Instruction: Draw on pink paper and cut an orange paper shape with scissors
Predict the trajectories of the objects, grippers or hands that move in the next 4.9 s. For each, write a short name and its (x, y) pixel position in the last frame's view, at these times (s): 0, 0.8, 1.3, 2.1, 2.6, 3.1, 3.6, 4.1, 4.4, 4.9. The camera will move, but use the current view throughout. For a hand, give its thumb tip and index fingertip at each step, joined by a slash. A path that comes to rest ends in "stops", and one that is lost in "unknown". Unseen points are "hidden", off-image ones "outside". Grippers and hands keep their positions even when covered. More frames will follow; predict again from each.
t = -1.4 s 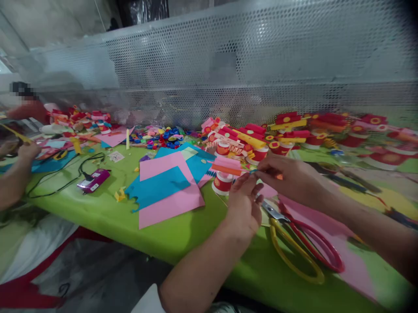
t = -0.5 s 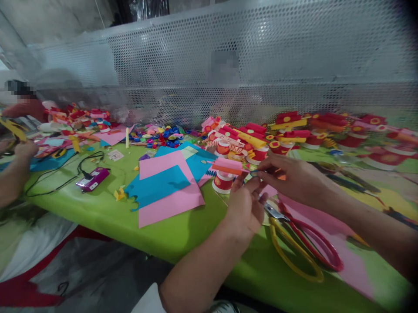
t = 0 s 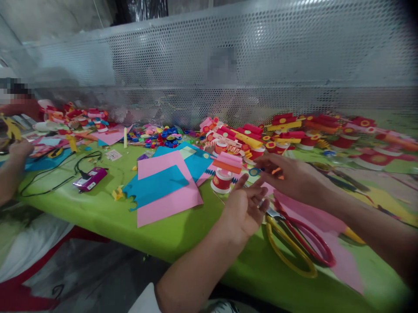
left hand: (264, 188)/(247, 175) (235, 215)/(230, 196) (277, 234)/(280, 218) (234, 220)/(238, 221) (229, 215)/(220, 224) (213, 187)/(206, 161) (230, 182)/(229, 169) (232, 183)/(226, 162) (223, 187)/(223, 168) (202, 161)/(197, 164)

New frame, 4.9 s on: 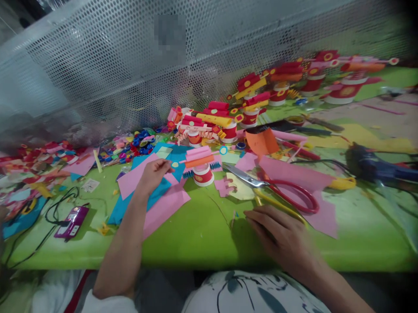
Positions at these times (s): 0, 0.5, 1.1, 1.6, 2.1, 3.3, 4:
scissors with red and yellow handles: (266, 187) (266, 187) (266, 187) (266, 187) (266, 189) (245, 201) (247, 200)
pink paper sheet with pointed end: (300, 183) (300, 183) (300, 183) (300, 183) (300, 183) (300, 183) (291, 193)
left hand: (174, 163)/(173, 167) (167, 161)/(164, 171) (165, 154)/(160, 151) (139, 160)/(142, 144) (148, 164)/(141, 147) (157, 160)/(155, 151) (158, 161)/(155, 154)
right hand: (253, 218)/(245, 214) (258, 220)/(250, 218) (261, 216)/(253, 215) (283, 212)/(278, 201) (285, 208)/(279, 206) (255, 218)/(252, 221) (298, 175)/(293, 172)

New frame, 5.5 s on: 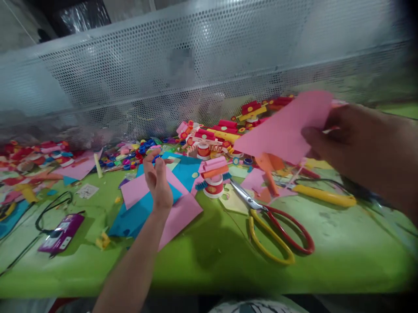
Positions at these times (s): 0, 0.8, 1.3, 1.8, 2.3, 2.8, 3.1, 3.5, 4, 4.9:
pink paper sheet with pointed end: (287, 130) (210, 154) stops
left hand: (159, 158)/(161, 154) (170, 160)/(171, 155) unknown
right hand: (303, 128)/(309, 129) (253, 137)/(252, 146) (298, 239)/(291, 242) (287, 224)/(281, 222) (282, 234)/(270, 222) (289, 226)/(287, 233) (292, 225)/(285, 226) (311, 238)/(304, 235) (311, 242)/(304, 243) unknown

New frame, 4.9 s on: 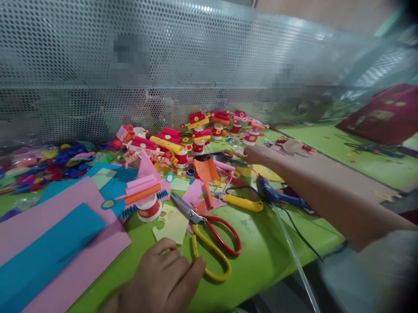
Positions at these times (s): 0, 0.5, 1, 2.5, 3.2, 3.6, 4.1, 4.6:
grey marker pen: hidden hidden hidden (238, 259) (198, 247) (195, 243) (195, 252) (207, 273)
left hand: (191, 265)/(205, 261) (192, 272)/(207, 265) (189, 271)/(205, 264) (219, 280)/(206, 267) (192, 259)/(195, 244) (194, 262)/(197, 232) (198, 265)/(186, 260) (200, 266)/(202, 254)

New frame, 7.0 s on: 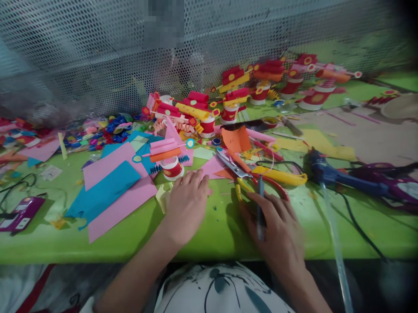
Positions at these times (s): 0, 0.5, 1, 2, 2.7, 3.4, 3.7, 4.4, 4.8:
grey marker pen: (261, 209) (263, 209) (264, 211) (272, 220) (270, 215) (270, 214) (267, 214) (237, 229) (227, 228)
long pink paper strip: hidden hidden hidden (224, 189) (214, 210) (207, 210) (213, 211) (209, 204) (204, 210)
left hand: (204, 188)/(209, 176) (207, 184)/(214, 181) (204, 182)/(214, 171) (219, 206)/(228, 197) (181, 239)/(193, 228) (190, 239)/(190, 224) (199, 243)/(197, 223) (217, 244)/(209, 217) (198, 239)/(195, 218)
right hand: (243, 204)/(248, 192) (246, 205)/(251, 194) (245, 205)/(252, 194) (257, 207)/(257, 201) (251, 208)/(254, 200) (252, 206)/(254, 200) (251, 206)/(252, 200) (220, 220)/(214, 214) (212, 219)/(204, 214)

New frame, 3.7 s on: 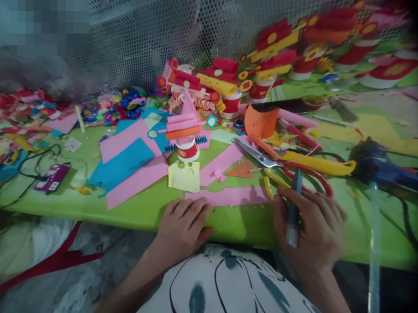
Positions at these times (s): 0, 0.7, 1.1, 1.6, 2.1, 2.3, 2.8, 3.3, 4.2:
grey marker pen: (295, 208) (258, 219) (244, 215) (250, 210) (247, 207) (249, 211) (241, 216) (244, 213) (265, 216)
long pink paper strip: (229, 197) (226, 189) (220, 195) (219, 194) (220, 192) (220, 192) (222, 193) (225, 197) (222, 205)
pale yellow paper scrap with cut-outs: (184, 176) (184, 176) (184, 176) (184, 176) (184, 176) (184, 176) (184, 176) (174, 180) (174, 182)
left hand: (210, 225)/(210, 206) (229, 228)/(223, 202) (211, 221)/(209, 202) (195, 209)/(196, 199) (196, 212)/(199, 199) (196, 213)/(199, 201) (197, 212)/(199, 197) (198, 211)/(196, 189) (193, 216)/(199, 215)
right hand: (273, 197)/(278, 190) (238, 207)/(232, 200) (228, 205)/(220, 198) (236, 204)/(228, 194) (233, 204)/(227, 191) (233, 206)/(225, 194) (227, 210)/(218, 199) (229, 207)/(221, 198) (243, 212)/(234, 197)

